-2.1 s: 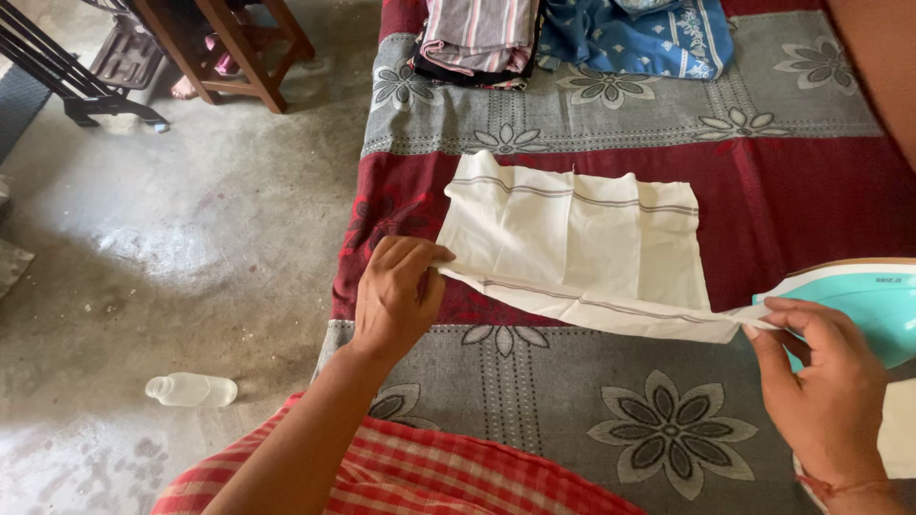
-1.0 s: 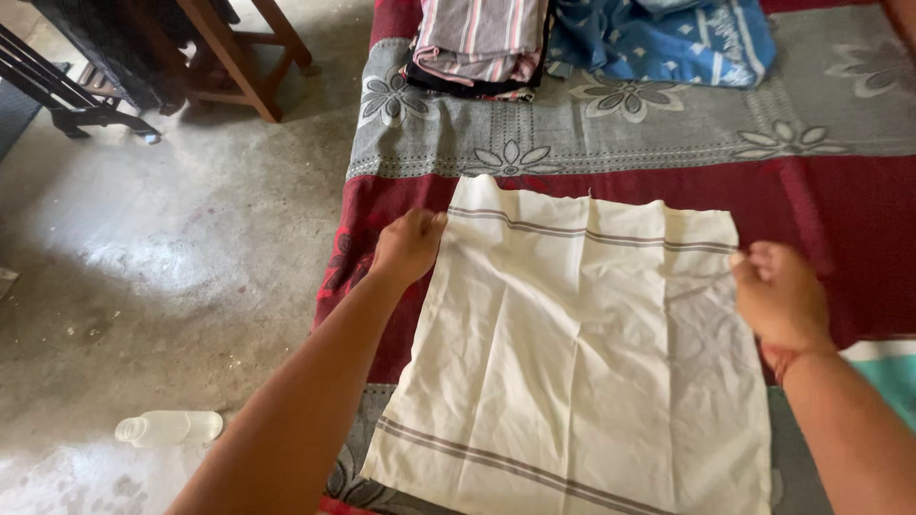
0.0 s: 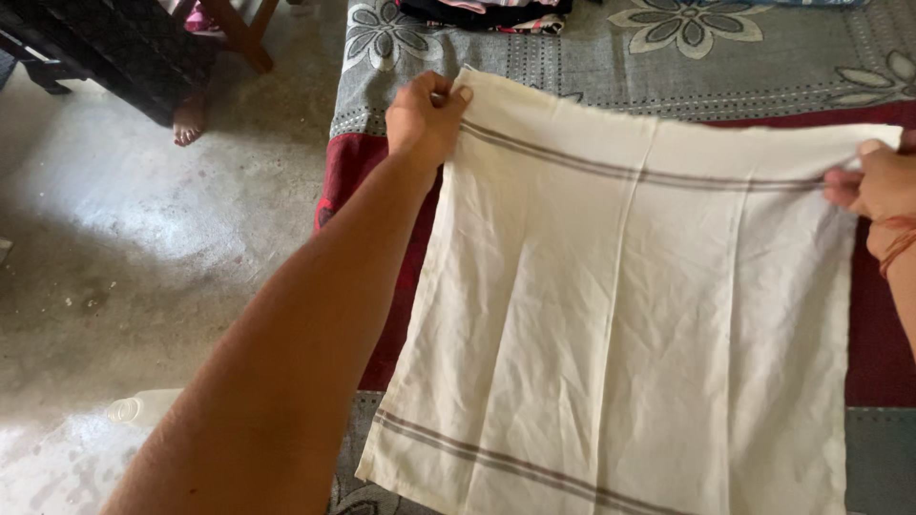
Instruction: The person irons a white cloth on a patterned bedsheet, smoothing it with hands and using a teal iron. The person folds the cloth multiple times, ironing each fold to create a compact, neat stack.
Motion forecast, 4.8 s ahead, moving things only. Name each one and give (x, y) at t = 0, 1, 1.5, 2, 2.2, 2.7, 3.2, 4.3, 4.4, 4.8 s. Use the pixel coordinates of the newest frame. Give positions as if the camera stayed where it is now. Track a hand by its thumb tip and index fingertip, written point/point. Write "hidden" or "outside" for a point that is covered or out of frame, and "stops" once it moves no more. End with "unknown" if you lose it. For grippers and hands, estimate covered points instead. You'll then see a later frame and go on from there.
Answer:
teal iron: outside outside outside outside outside outside outside (822, 472) (740, 479) (655, 474)
left hand: (467, 95)/(453, 98) (531, 331)/(538, 270) (499, 354)/(491, 291) (478, 380)/(467, 318) (517, 411)/(510, 341) (501, 416)/(486, 350) (653, 506)/(653, 419) (511, 433)/(504, 363) (511, 435)/(502, 365) (502, 434)/(494, 364)
right hand: (848, 151)/(841, 163) (682, 397)/(707, 322) (722, 451)/(776, 381) (758, 498)/(822, 443) outside/(783, 443) outside/(783, 478) outside outside (806, 506)/(792, 499) (680, 495)/(672, 481)

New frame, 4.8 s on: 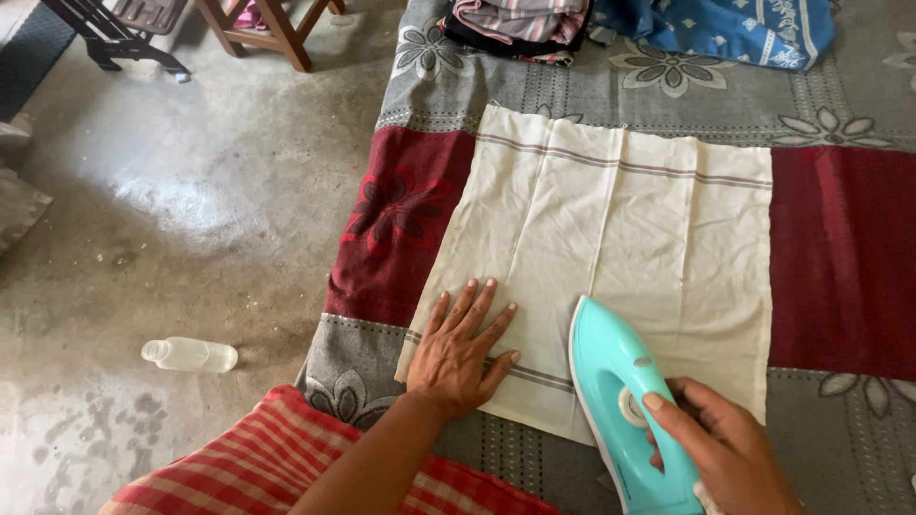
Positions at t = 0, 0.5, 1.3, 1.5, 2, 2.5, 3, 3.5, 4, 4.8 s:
teal iron: (631, 408) (600, 409) (677, 430) (710, 430) (758, 442) (737, 416) (775, 371) (738, 333) (745, 234) (736, 275)
left hand: (515, 355)/(512, 303) (484, 340)/(485, 297) (489, 342)/(487, 307) (511, 342)/(505, 299) (645, 393)/(636, 332) (635, 382)/(620, 323) (636, 381)/(620, 320) (635, 375)/(620, 319) stops
right hand: (649, 396)/(644, 398) (609, 397)/(601, 402) (685, 412)/(693, 428) (734, 423)/(737, 431) (794, 436)/(795, 460) (777, 414)/(774, 410) (811, 349)/(818, 380) (767, 318)/(770, 319) (764, 196)/(775, 220) (759, 238)/(769, 276)

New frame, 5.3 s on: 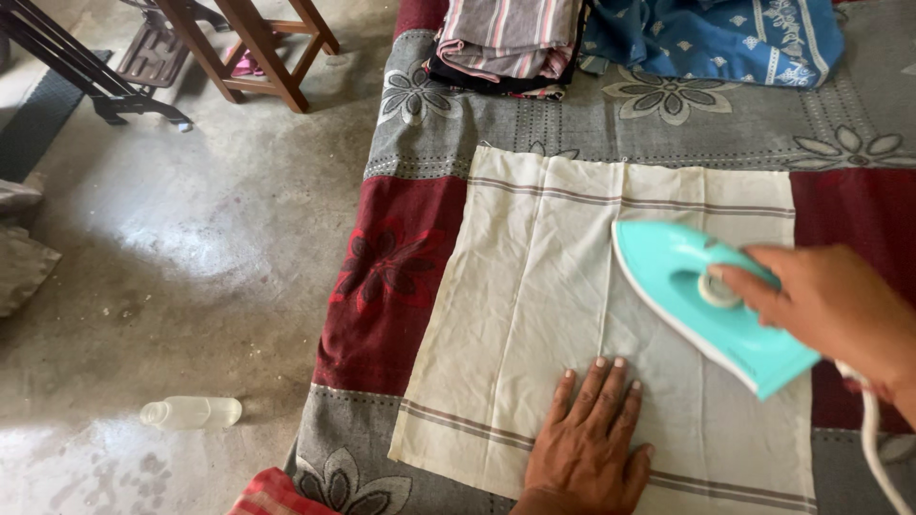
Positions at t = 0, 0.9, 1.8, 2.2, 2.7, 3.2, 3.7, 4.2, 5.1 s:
teal iron: (710, 298) (693, 306) (645, 247) (642, 206) (612, 412) (580, 331) (567, 201) (508, 273) (503, 253)
left hand: (648, 452)/(631, 384) (636, 443)/(629, 391) (607, 423)/(598, 403) (607, 420)/(598, 400) (547, 410)/(544, 394) (502, 363)/(496, 339) (497, 359)/(489, 334) (482, 357)/(479, 337) (466, 360)/(463, 342)
right hand: (725, 284)/(732, 272) (699, 276)/(718, 307) (653, 224)/(668, 234) (641, 166)/(662, 204) (610, 390)/(631, 411) (573, 309)/(611, 331) (562, 161)/(587, 197) (505, 240)/(528, 271) (497, 217)/(521, 246)

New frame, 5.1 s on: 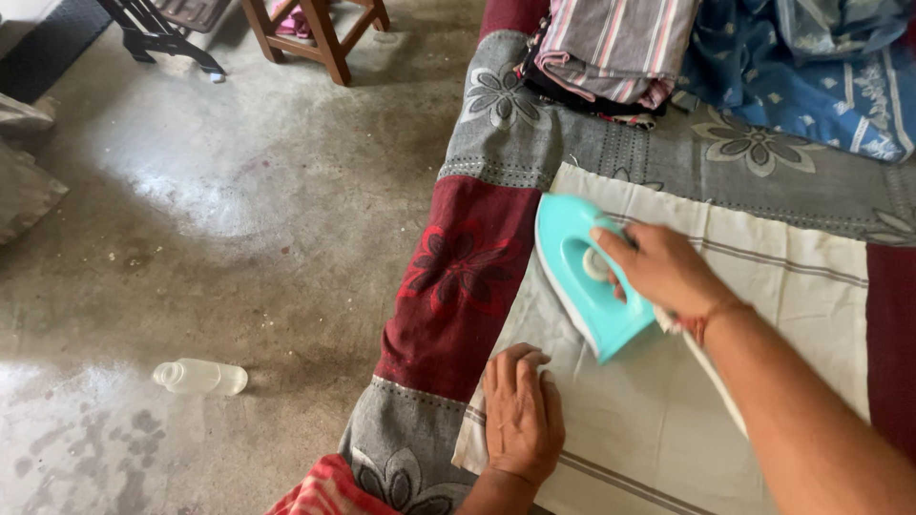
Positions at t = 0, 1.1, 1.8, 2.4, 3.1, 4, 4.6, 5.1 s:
teal iron: (593, 272) outside (707, 387) (731, 235) (692, 463) (830, 300) (831, 365) outside
left hand: (548, 377)/(546, 358) (524, 389)/(530, 362) (587, 416)/(572, 356) (586, 409)/(571, 348) (584, 409)/(577, 352) (581, 404)/(577, 350) (583, 406)/(576, 351) (583, 416)/(577, 360)
right hand: (596, 235)/(609, 267) outside (707, 359)/(729, 388) (740, 195)/(751, 234) (698, 470)/(704, 480) (840, 261)/(856, 304) (838, 330)/(856, 380) outside

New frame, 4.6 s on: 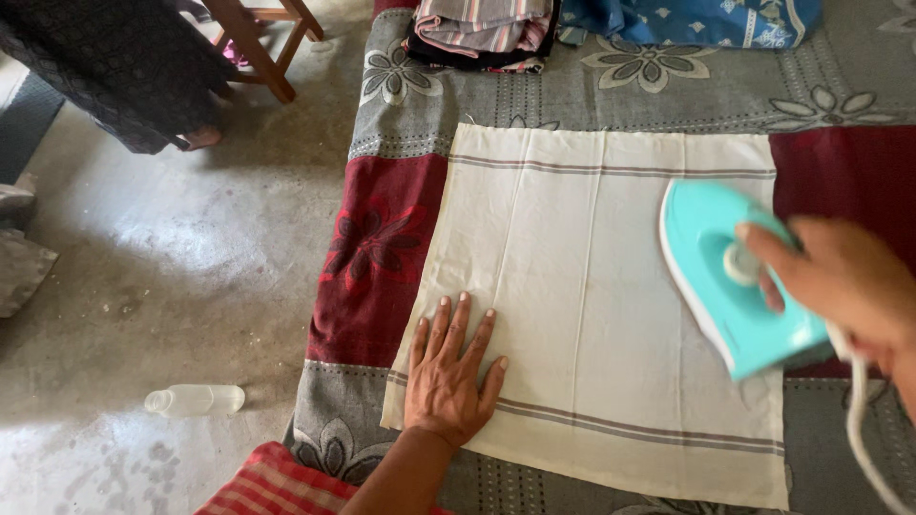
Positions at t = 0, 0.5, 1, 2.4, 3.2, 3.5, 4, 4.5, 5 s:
teal iron: (734, 273) outside outside outside outside outside stops
left hand: (500, 359)/(487, 308) (502, 369)/(489, 317) (633, 446)/(610, 384) outside outside/(805, 492) outside/(730, 465) (549, 475)/(581, 450) (553, 463)/(575, 436) (559, 473)/(566, 437)
right hand: (741, 236)/(772, 284) outside outside outside (906, 497)/outside (882, 506)/outside (578, 477)/(586, 452) (579, 468)/(584, 445) (589, 463)/(587, 447)

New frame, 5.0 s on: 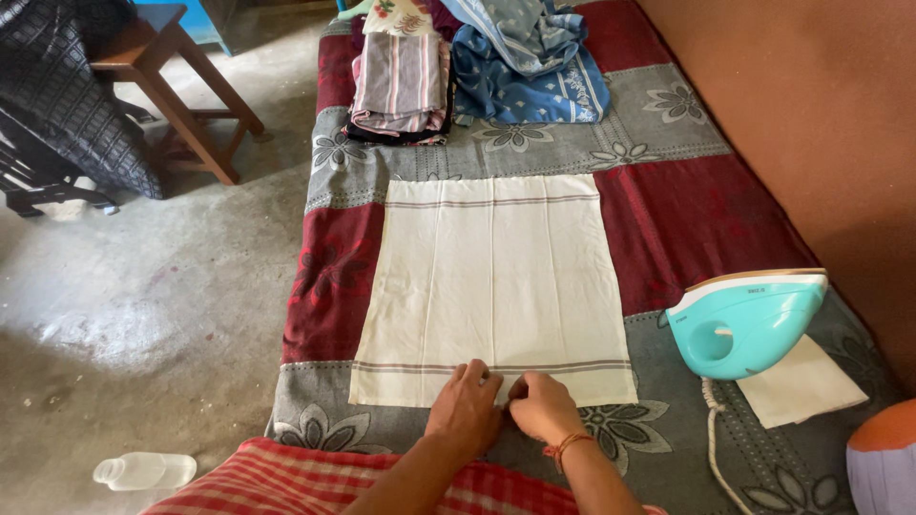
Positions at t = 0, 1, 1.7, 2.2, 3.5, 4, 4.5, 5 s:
white cloth with striped borders: (494, 283) (494, 283) (494, 283) (492, 287) (507, 304) (516, 310) (526, 308) (532, 306)
left hand: (496, 407)/(498, 382) (501, 408)/(482, 370) (497, 396)/(474, 359) (502, 387)/(474, 355) (480, 300)/(498, 278) (488, 220)/(513, 203) (484, 207)/(488, 208) (501, 213)/(519, 202)
right hand: (518, 402)/(515, 395) (519, 415)/(518, 410) (515, 426)/(513, 419) (499, 409)/(515, 396) (534, 411)/(534, 393) (561, 416)/(561, 403) (603, 392)/(612, 387) (621, 389)/(630, 385)

